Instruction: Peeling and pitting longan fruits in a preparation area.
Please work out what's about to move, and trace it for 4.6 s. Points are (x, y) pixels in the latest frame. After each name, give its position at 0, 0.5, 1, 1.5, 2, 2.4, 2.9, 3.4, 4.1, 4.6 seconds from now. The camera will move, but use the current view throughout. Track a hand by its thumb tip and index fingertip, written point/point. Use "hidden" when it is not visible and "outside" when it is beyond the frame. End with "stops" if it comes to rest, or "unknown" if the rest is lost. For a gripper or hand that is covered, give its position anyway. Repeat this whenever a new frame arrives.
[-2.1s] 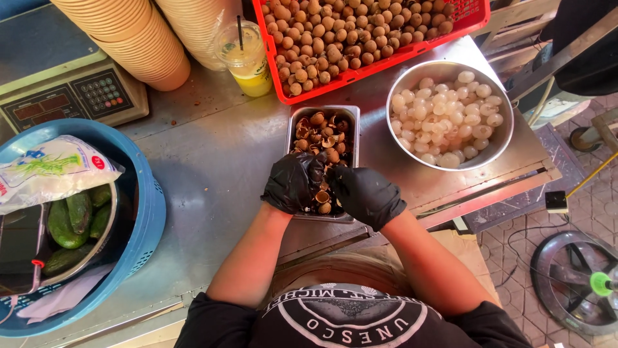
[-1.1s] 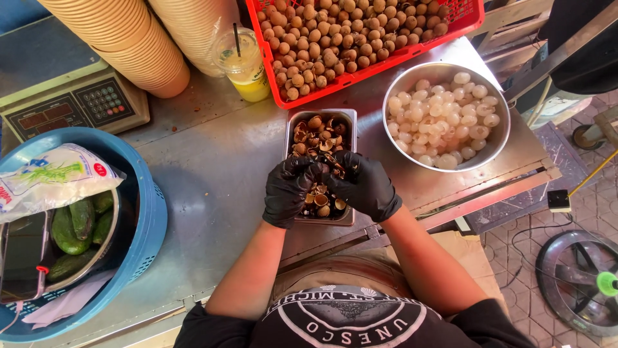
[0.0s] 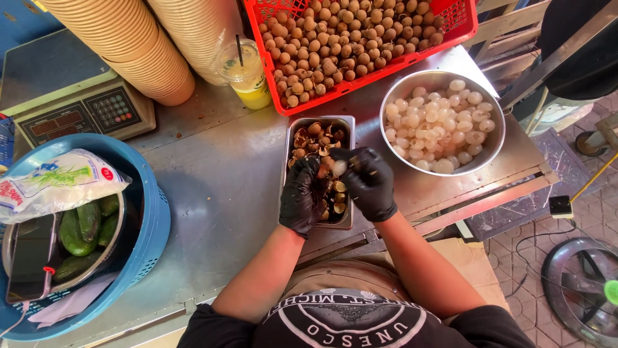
rectangular steel tray of peels: (320, 172) (324, 167) (292, 181) (269, 183) (336, 167) (352, 165) (341, 161) (335, 154) (318, 171) (318, 171)
thin wooden pitting tool: (351, 164) (370, 210) (349, 207) (332, 204) hidden hidden hidden hidden (347, 190) (341, 189)
longan fruit: hidden hidden hidden hidden hidden hidden hidden (343, 44) (322, 170) (325, 176)
left hand: (310, 166)/(313, 161) (290, 152)/(291, 141) (264, 195)/(259, 193) (242, 200)/(241, 194) (312, 147)/(299, 156) (426, 41)/(438, 30) (373, 57)/(373, 54) (338, 46)/(346, 34) (315, 173)/(325, 157) (311, 170)/(325, 154)
right hand: (337, 172)/(343, 168) (377, 219)/(369, 208) (336, 232)/(336, 223) (331, 214)/(326, 203) (362, 192)/(363, 159) (369, 177)/(369, 158) (364, 177)/(363, 157) (376, 170)/(371, 155) (353, 204)/(343, 166) (361, 203)/(335, 170)

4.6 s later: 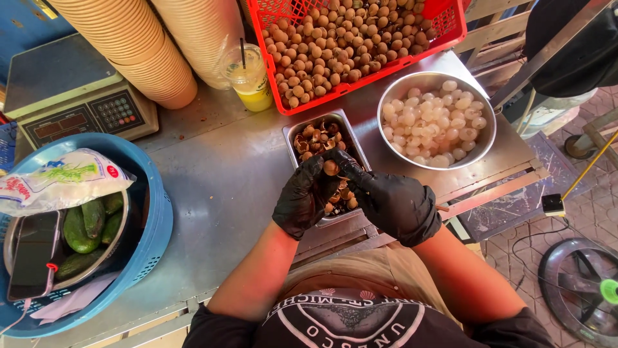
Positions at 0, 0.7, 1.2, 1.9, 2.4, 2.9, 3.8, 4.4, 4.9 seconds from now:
thin wooden pitting tool: (348, 179) hidden hidden (336, 162) (344, 153) (352, 152) (333, 171) (331, 178) (327, 184)
longan fruit: (331, 167) (327, 163) (316, 169) (322, 170) (325, 170) (330, 175) (322, 163) (323, 174) (321, 181)
left hand: (318, 161)/(332, 146) (316, 167)/(320, 158) (305, 166)/(313, 162) (313, 169)/(317, 166) (320, 166)/(320, 158) (329, 174)/(328, 160) (320, 169)/(319, 154) (321, 171)/(329, 163) (325, 169)/(317, 178)
right hand: (366, 193)/(342, 160) (353, 175)/(333, 148) (354, 152)/(351, 139) (335, 170)/(334, 156) (335, 168)/(334, 155) (342, 162)/(338, 158) (342, 188)/(342, 181) (341, 192)/(344, 184) (338, 197)/(336, 188)

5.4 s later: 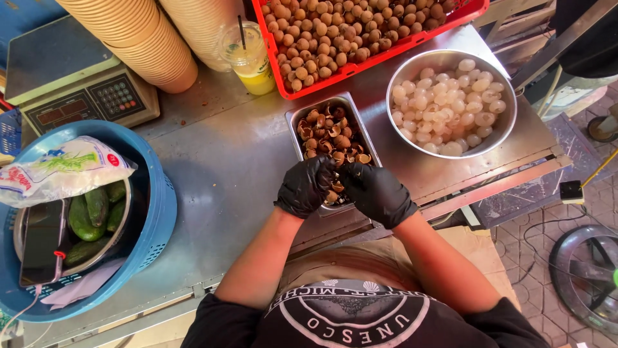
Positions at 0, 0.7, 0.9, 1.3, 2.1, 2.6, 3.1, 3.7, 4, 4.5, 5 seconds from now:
thin wooden pitting tool: hidden hidden hidden (351, 165) (356, 163) (400, 197) (384, 174) (359, 169) (357, 171) (390, 187) (353, 172)
longan fruit: (333, 169) (341, 164) (343, 163) (343, 162) (352, 169) (488, 62) stops
longan fruit: hidden hidden hidden hidden hidden hidden (321, 98) (337, 154) (339, 159) (335, 157) (331, 166)
left hand: (332, 164)/(332, 166) (337, 160)/(344, 143) (341, 163)/(348, 151) (334, 164)/(341, 154) (343, 171)/(345, 161) (327, 114)/(324, 97) (317, 103)/(324, 90) (328, 153)/(340, 141) (330, 156)/(341, 146) (328, 168)/(331, 157) (325, 165)/(330, 162)
right hand: (344, 182)/(339, 170) (354, 174)/(351, 167) (354, 174)/(351, 163) (356, 168)/(350, 170) (345, 173)/(340, 168) (441, 133)/(414, 121) (388, 159)/(369, 154) (366, 183)/(356, 154) (366, 185)/(355, 150) (362, 178)/(343, 149) (345, 182)/(342, 147)

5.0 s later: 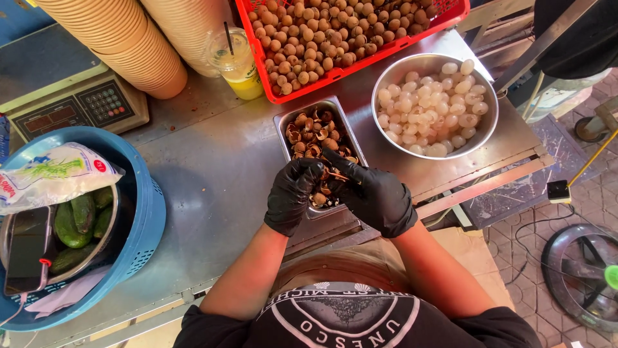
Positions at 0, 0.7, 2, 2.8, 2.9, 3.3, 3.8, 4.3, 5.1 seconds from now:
thin wooden pitting tool: (342, 178) (348, 165) hidden (335, 175) (332, 179) hidden hidden hidden (341, 175)
left hand: (315, 171)/(320, 168) (310, 171)/(313, 153) (322, 174)/(331, 162) (317, 168)/(321, 161) (320, 172)/(322, 165) (321, 179)/(318, 180) (326, 175)/(322, 172) (320, 172)/(328, 168) (321, 172)/(328, 161)
right hand: (334, 188)/(331, 154) (341, 178)/(344, 167) (339, 189)/(334, 171) (342, 185)/(335, 174) (340, 189)/(332, 171) (332, 195)/(329, 183) (338, 191)/(326, 174) (334, 188)/(328, 187) (341, 187)/(339, 182)

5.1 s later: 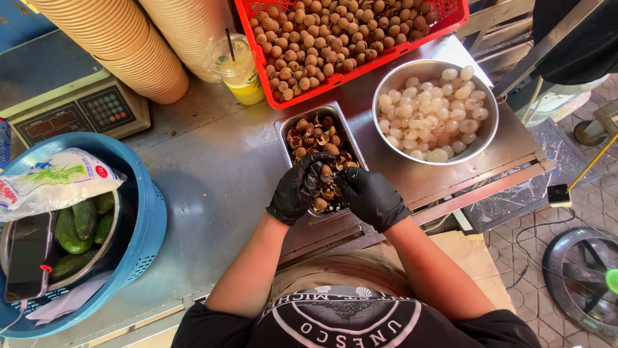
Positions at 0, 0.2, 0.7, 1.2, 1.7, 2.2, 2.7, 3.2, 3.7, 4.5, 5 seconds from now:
thin wooden pitting tool: (342, 174) (340, 173) (344, 179) (347, 167) (339, 175) (363, 188) (365, 184) (359, 186) (347, 171) (408, 187) (382, 204)
longan fruit: (326, 172) (328, 171) (327, 177) (327, 170) (331, 170) (336, 170) (339, 166) (343, 167) hidden hidden hidden
left hand: (322, 171)/(328, 160) (325, 179)/(333, 162) (313, 181)/(317, 166) (323, 181)/(328, 169) (323, 188)/(332, 171) (326, 176)/(332, 167) (333, 181)/(335, 163) (326, 179)/(329, 168) (329, 179)/(331, 170) (314, 160)/(311, 136) (299, 71)/(302, 63)
right hand: (341, 187)/(340, 182) (341, 188)/(343, 182) (344, 180)/(336, 183) (339, 173)/(340, 157) (334, 188)/(333, 172) (349, 163)/(343, 158) (346, 168)/(346, 151) (347, 177)/(343, 155) (334, 188)/(338, 161) (435, 139)/(418, 132) (388, 167)/(372, 151)

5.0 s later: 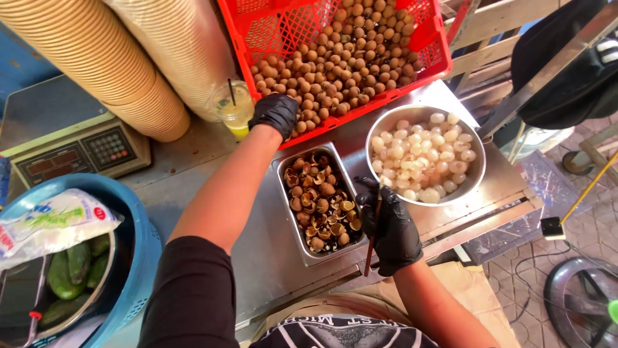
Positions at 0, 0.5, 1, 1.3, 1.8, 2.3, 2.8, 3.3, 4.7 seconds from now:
thin wooden pitting tool: (373, 232) (347, 204) (331, 224) (333, 224) (347, 224) (341, 198) (325, 207) (327, 213) (326, 214)
longan fruit: hidden (316, 185) (319, 214) (318, 214) (312, 202) (316, 198) (310, 201) (314, 208) (315, 210)
left hand: (293, 106)/(296, 99) (315, 184)/(330, 175) (317, 211)/(325, 205) (313, 214)/(319, 205) (311, 210)/(313, 195) (315, 206)/(318, 188) (315, 208)/(310, 191) (316, 213)/(315, 202) (303, 197)/(311, 189)
right hand: (377, 196)/(362, 180) (353, 219)/(343, 192) (342, 232)/(323, 202) (344, 234)/(328, 213) (335, 219)/(320, 198) (341, 214)/(342, 194) (334, 221)/(331, 207) (333, 228)/(330, 214) (333, 224)/(330, 213)

